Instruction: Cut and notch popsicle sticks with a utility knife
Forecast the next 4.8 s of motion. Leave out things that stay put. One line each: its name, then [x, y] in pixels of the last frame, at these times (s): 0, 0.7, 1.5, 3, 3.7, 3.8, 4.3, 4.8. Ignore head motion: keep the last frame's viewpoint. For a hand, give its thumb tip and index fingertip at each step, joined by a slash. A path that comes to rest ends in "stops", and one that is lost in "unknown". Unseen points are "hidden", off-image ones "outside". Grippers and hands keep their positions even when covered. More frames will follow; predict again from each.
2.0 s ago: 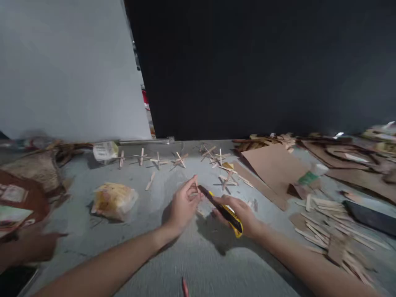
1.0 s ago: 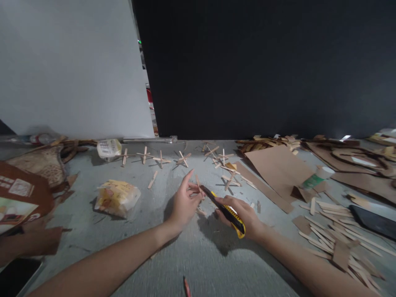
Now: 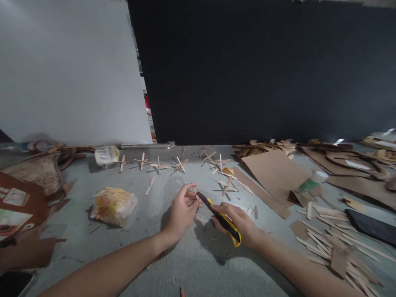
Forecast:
yellow and black utility knife: [220, 218] [219, 217] [218, 216] [215, 211] [215, 211] [215, 210] [215, 211] [217, 213]
left hand: [201, 200]/[196, 187] [201, 199]/[195, 186] [202, 199]/[195, 185] [203, 198]/[194, 179] stops
right hand: [215, 216]/[210, 209] [214, 215]/[205, 207] [214, 216]/[206, 206] [212, 220]/[207, 196] [212, 216]/[203, 198] [212, 216]/[202, 199] [213, 219]/[204, 203] [215, 216]/[206, 202]

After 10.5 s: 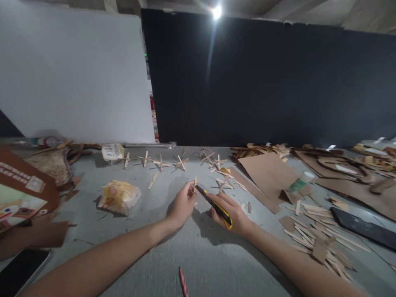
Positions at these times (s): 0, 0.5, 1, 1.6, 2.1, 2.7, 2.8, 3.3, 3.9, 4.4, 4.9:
yellow and black utility knife: [215, 207] [217, 207] [217, 206] [216, 206] [215, 206] [215, 207] [215, 207] [216, 206] [216, 205] [217, 203] [222, 199]
left hand: [199, 193]/[199, 187] [200, 192]/[199, 188] [200, 191]/[200, 185] [202, 191]/[199, 185] [201, 189]/[197, 183] [201, 189]/[196, 181] [201, 189]/[196, 181] [201, 187]/[193, 176] [202, 188]/[197, 181] stops
right hand: [214, 209]/[205, 196] [213, 209]/[206, 195] [214, 207]/[208, 192] [215, 208]/[207, 193] [214, 208]/[207, 193] [213, 209]/[206, 193] [213, 208]/[206, 193] [212, 208]/[204, 196] [212, 207]/[206, 195] [213, 205]/[207, 192] [220, 198]/[213, 192]

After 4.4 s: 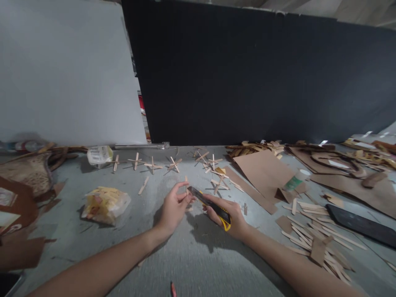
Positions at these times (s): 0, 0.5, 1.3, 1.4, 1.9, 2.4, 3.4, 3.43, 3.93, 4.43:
yellow and black utility knife: [211, 207] [216, 203] [219, 214] [218, 215] [217, 215] [227, 229] [226, 213] [227, 213] [221, 217] [220, 219]
wooden popsicle stick: [187, 187] [189, 187] [206, 205] [205, 204] [206, 203] [191, 191] [187, 192] [186, 192] [193, 197] [195, 197]
left hand: [195, 192]/[189, 186] [197, 193]/[191, 186] [205, 215]/[210, 199] [204, 215]/[210, 198] [205, 215]/[212, 199] [199, 195]/[190, 179] [195, 195]/[182, 177] [195, 195]/[182, 177] [202, 203]/[195, 184] [198, 207]/[197, 186]
right hand: [207, 209]/[200, 196] [214, 202]/[207, 195] [209, 207]/[205, 206] [208, 208]/[205, 208] [208, 209]/[207, 211] [223, 228]/[216, 216] [211, 204]/[219, 207] [213, 203]/[220, 206] [210, 208]/[200, 200] [209, 209]/[197, 201]

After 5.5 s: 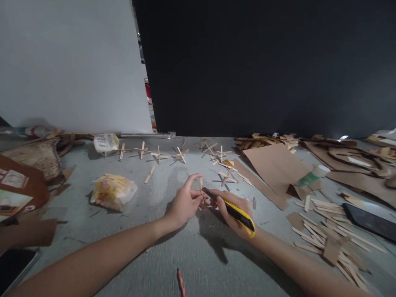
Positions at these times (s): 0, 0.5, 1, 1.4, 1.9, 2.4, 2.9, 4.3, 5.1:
yellow and black utility knife: [231, 210] [228, 212] [229, 223] [226, 218] [227, 217] [228, 215] [227, 212] [231, 195] [230, 202]
left hand: [207, 195]/[203, 178] [206, 193]/[200, 176] [206, 190]/[195, 175] [208, 193]/[199, 176] [207, 194]/[201, 176] [206, 195]/[201, 177] [209, 192]/[198, 177] stops
right hand: [217, 199]/[208, 194] [214, 199]/[206, 193] [217, 209]/[205, 198] [215, 207]/[205, 197] [215, 205]/[204, 194] [215, 203]/[207, 197] [215, 201]/[207, 196] [221, 187]/[211, 186] [217, 193]/[210, 190]

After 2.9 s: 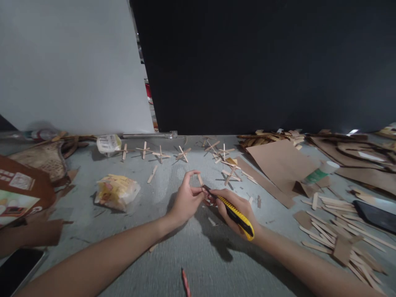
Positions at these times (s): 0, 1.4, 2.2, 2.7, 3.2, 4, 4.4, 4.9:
yellow and black utility knife: [231, 211] [235, 193] [234, 201] [231, 210] [230, 212] [231, 207] [234, 202] [236, 200]
left hand: [212, 190]/[200, 175] [213, 189]/[200, 175] [212, 188]/[201, 173] [213, 189]/[203, 171] [210, 192]/[205, 174] [213, 188]/[199, 174] [211, 187]/[197, 174] [208, 183]/[197, 174]
right hand: [218, 200]/[210, 195] [224, 185]/[214, 185] [220, 192]/[212, 188] [218, 199]/[209, 192] [217, 200]/[206, 193] [217, 197]/[209, 190] [221, 192]/[213, 188] [223, 189]/[216, 185]

